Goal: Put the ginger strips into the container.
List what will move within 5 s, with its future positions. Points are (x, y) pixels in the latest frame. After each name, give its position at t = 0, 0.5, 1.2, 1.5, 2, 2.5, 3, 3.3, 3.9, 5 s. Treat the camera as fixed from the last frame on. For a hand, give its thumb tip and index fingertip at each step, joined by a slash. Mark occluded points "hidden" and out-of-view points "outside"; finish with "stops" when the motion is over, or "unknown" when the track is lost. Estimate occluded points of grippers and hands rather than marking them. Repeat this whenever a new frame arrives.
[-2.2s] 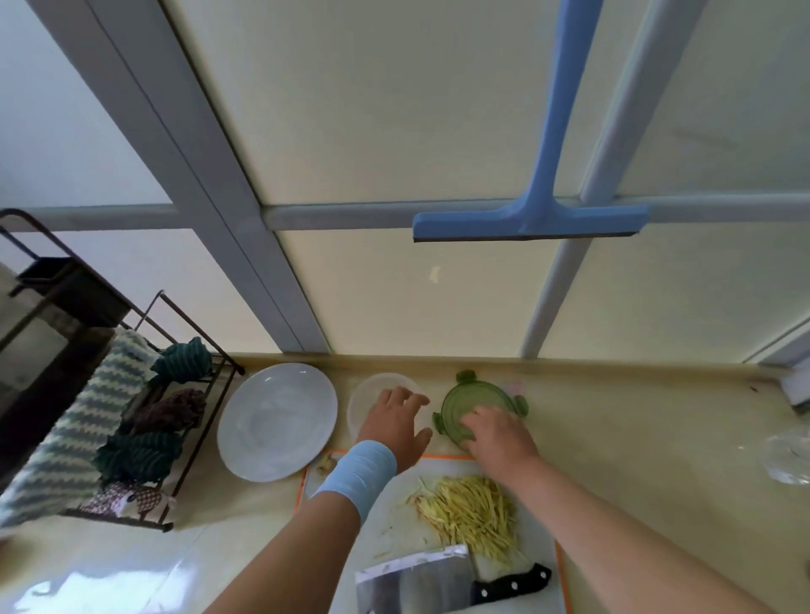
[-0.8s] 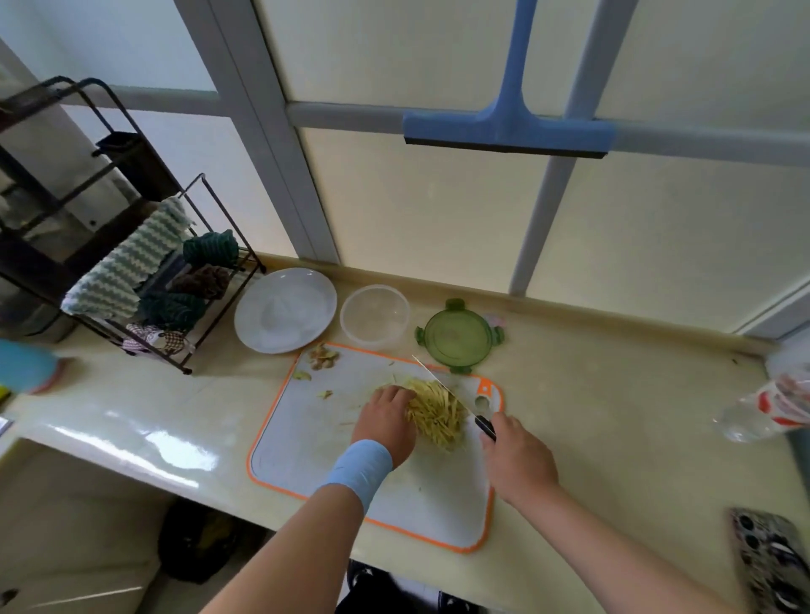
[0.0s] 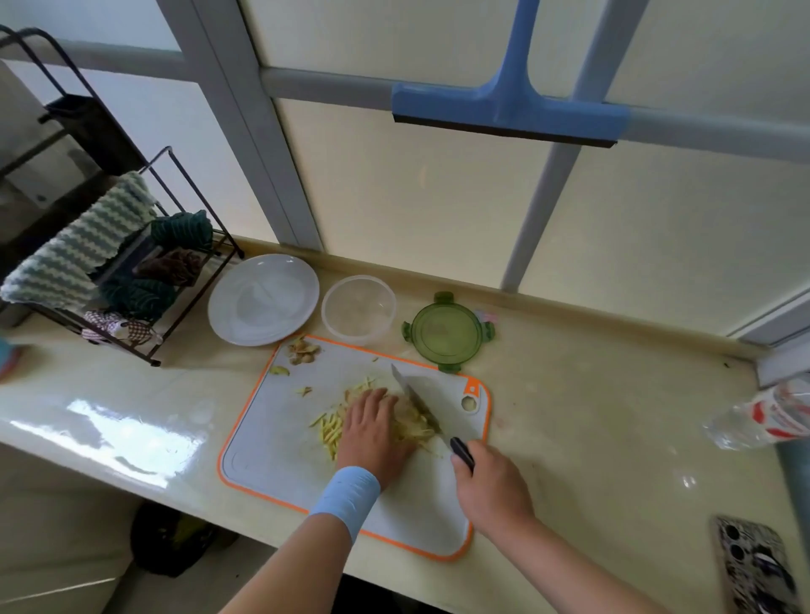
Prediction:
cleaver with black handle: (428, 415) (431, 432) (390, 425) (381, 361) (385, 314) (386, 310) (382, 294) (382, 296) (393, 318) (416, 383)
large bunch of ginger strips: (380, 424) (382, 430) (368, 397) (362, 325) (370, 290) (360, 283) (351, 308) stops
left hand: (418, 439)/(394, 392) (385, 426)/(351, 392) (385, 396)/(366, 357) (383, 330)/(367, 299) (388, 295)/(384, 286) (373, 285)/(376, 280) (356, 290)/(372, 271) (348, 297)/(369, 273) (328, 343)/(340, 328) (353, 389)/(363, 376)
right hand: (455, 454)/(463, 461) (447, 462)/(453, 488) (391, 446)/(395, 473) (385, 378)/(388, 398) (397, 334)/(386, 338) (402, 323)/(398, 334) (395, 302)/(399, 321) (398, 307)/(403, 327) (411, 347)/(414, 372) (438, 431)/(455, 428)

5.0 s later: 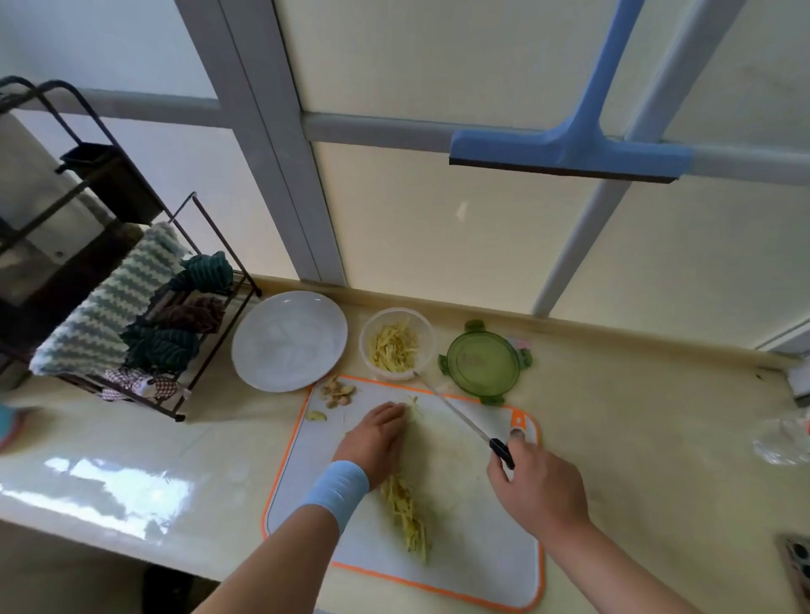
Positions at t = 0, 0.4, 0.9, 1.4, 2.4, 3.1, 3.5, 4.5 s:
cleaver with black handle: (466, 422) (442, 447) (441, 465) (492, 476) (397, 501) (424, 346) (421, 322) (429, 415)
small bunch of ginger strips: (406, 513) (406, 513) (396, 491) (400, 469) (388, 472) (419, 338) hidden hidden
left hand: (400, 432)/(404, 417) (387, 472)/(358, 428) (427, 538)/(382, 453) (448, 512)/(408, 446) (405, 472)/(377, 433) (418, 318)/(412, 288) (398, 351)/(401, 334) (385, 467)/(370, 450)
right hand: (498, 473)/(517, 468) (485, 488)/(499, 490) (475, 486)/(495, 500) (514, 512)/(523, 530) (405, 551)/(420, 560) (427, 369)/(432, 388) (438, 350)/(452, 363) (460, 444)/(475, 454)

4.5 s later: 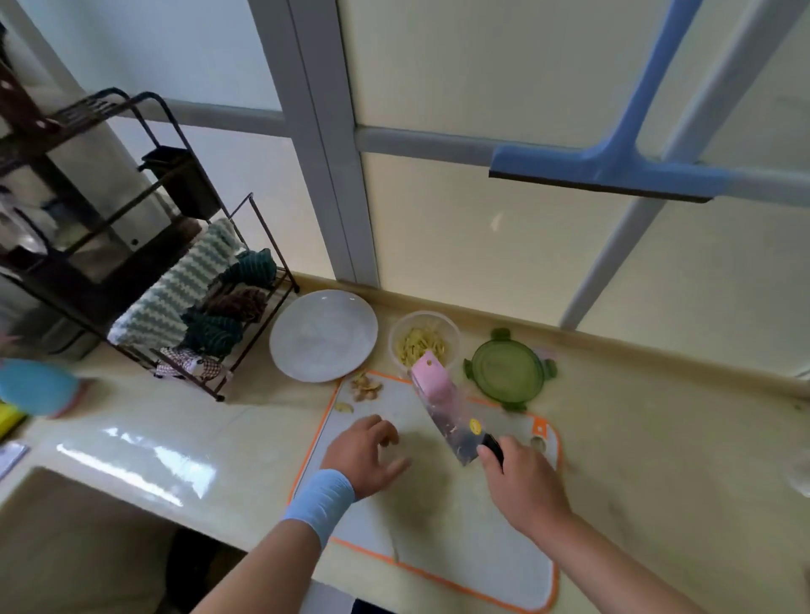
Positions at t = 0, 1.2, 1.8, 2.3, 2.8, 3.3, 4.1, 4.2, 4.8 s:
cleaver with black handle: (453, 415) (399, 479) (447, 420) (433, 452) (441, 467) stops
green clip-on lid: (509, 371) (509, 371) (509, 371) (509, 371) (508, 371) (505, 365) (427, 337) (426, 343) (427, 349)
left hand: (408, 461)/(394, 444) (380, 472)/(377, 482) (410, 323)/(411, 331) (430, 357)/(436, 358) (475, 346)/(471, 344) (463, 340)/(477, 325) (389, 323)/(389, 317) (388, 331)/(390, 325) (392, 337)/(383, 346)
right hand: (483, 445)/(496, 456) (407, 522)/(413, 545) (477, 428)/(497, 448) (481, 488)/(481, 461) (499, 391)/(502, 388) (512, 388)/(515, 390) (459, 317)/(453, 318) (451, 323)/(452, 319) (459, 338)/(452, 340)

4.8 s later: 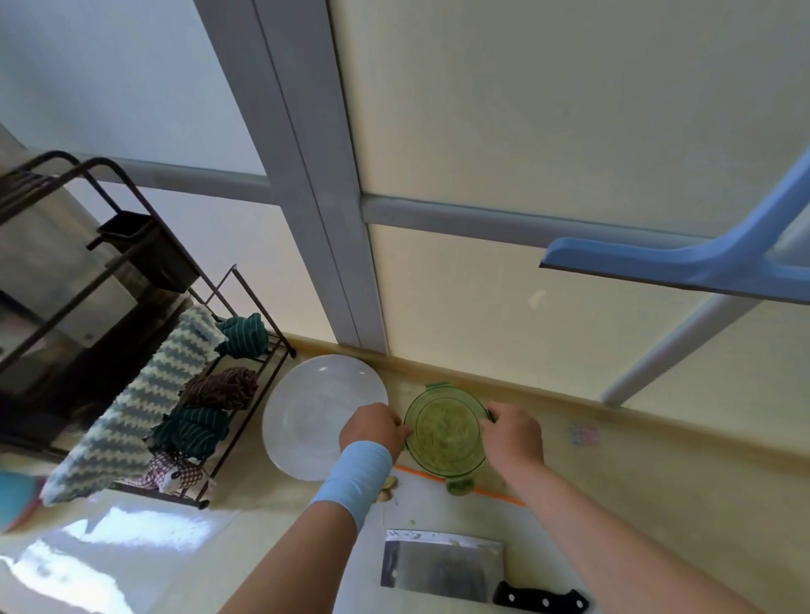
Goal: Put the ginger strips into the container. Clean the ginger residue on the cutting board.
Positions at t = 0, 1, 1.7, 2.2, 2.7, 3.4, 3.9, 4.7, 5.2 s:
cleaver with black handle: (468, 572) (468, 572) (468, 572) (468, 572) (468, 572) (478, 564) (527, 568) (550, 577) (550, 577)
large bunch of ginger strips: (445, 434) (445, 434) (467, 429) (589, 451) (616, 450) (608, 452) stops
green clip-on lid: (448, 430) (443, 433) (468, 425) (589, 446) (616, 443) stops
clear round plastic container: (447, 437) (447, 437) (469, 431) (590, 452) (617, 450) (609, 451) stops
ginger peel scraps: (386, 489) (386, 489) (386, 489) (386, 489) (386, 489) (386, 489) (386, 489) (386, 489) (367, 515)
left hand: (407, 424)/(396, 432) (440, 406)/(443, 376) (450, 411)/(437, 391) (570, 459)/(546, 426) (570, 453)/(556, 414) (416, 537)/(429, 519) (400, 537)/(414, 510) outside/(435, 566) (359, 564)/(385, 532)
right hand: (488, 424)/(479, 427) (449, 480)/(454, 407) (485, 447)/(519, 420) (607, 467)/(642, 425) (585, 474)/(599, 427) outside/(505, 585) outside outside (391, 559)/(403, 497)

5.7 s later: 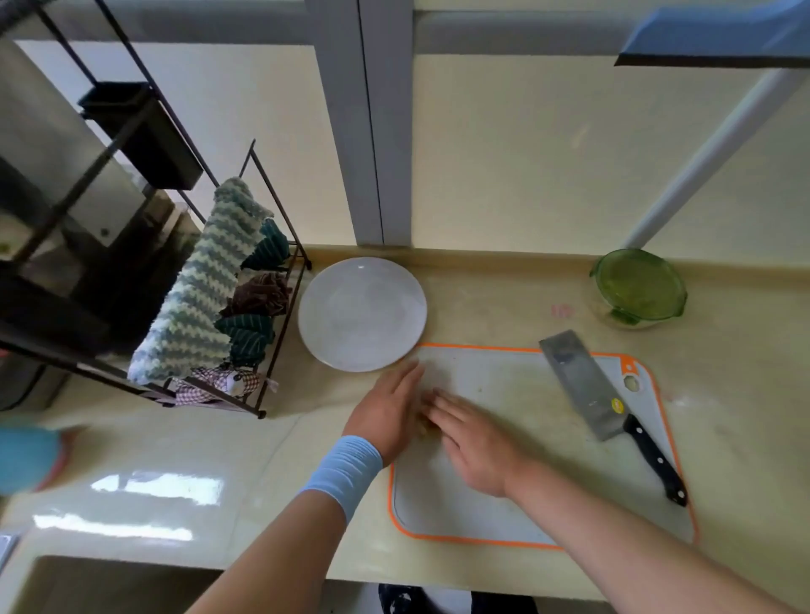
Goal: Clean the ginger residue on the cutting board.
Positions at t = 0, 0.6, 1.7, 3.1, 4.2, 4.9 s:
ginger peel scraps: (424, 420) (450, 426) (403, 412) (406, 432) hidden hidden
left hand: (412, 400)/(416, 371) (434, 416)/(430, 383) (400, 390)/(409, 391) (409, 403)/(421, 423) outside (128, 554)/(151, 552)
right hand: (446, 434)/(425, 406) (454, 436)/(473, 388) (459, 375)/(454, 358) (459, 448)/(451, 437) outside (173, 568)/(142, 584)

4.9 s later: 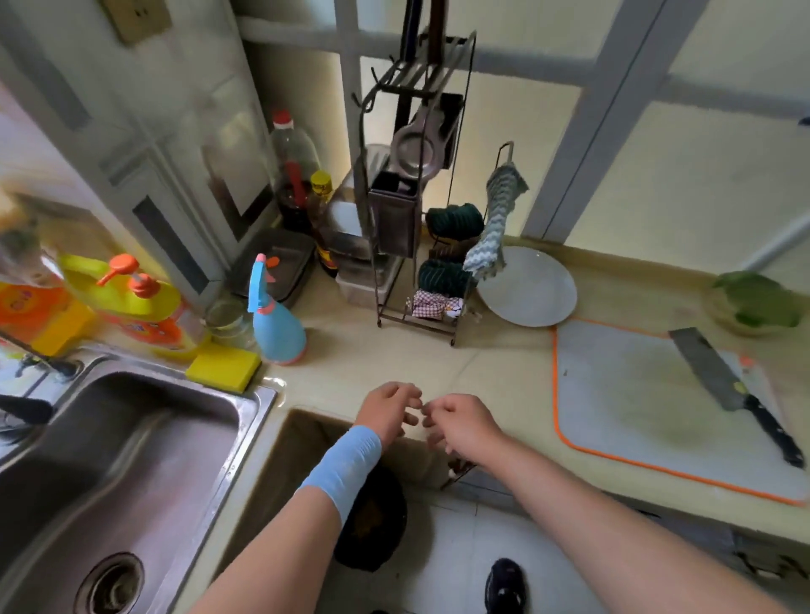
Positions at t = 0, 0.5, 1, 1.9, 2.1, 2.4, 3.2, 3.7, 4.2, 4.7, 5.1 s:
cleaver with black handle: (726, 384) (726, 384) (726, 384) (720, 375) (715, 380) (761, 368) (723, 362) (789, 397) (668, 397) (743, 410) (657, 382)
left hand: (410, 393)/(421, 398) (588, 368)/(577, 341) (608, 368)/(614, 340) (672, 366)/(674, 344) (679, 388)/(674, 360) (683, 385)/(672, 357) (643, 362)/(648, 354) (736, 406)/(737, 392) (634, 386)/(635, 369) (651, 411)/(618, 367) (588, 369)/(586, 341)
right hand: (437, 410)/(420, 414) (656, 405)/(656, 386) (627, 395)/(609, 363) (766, 394)/(760, 386) (773, 415)/(755, 401) (804, 400)/(796, 384) (753, 417)/(771, 389) outside (703, 455)/(703, 443) (750, 465)/(752, 459) (679, 436)/(680, 433)

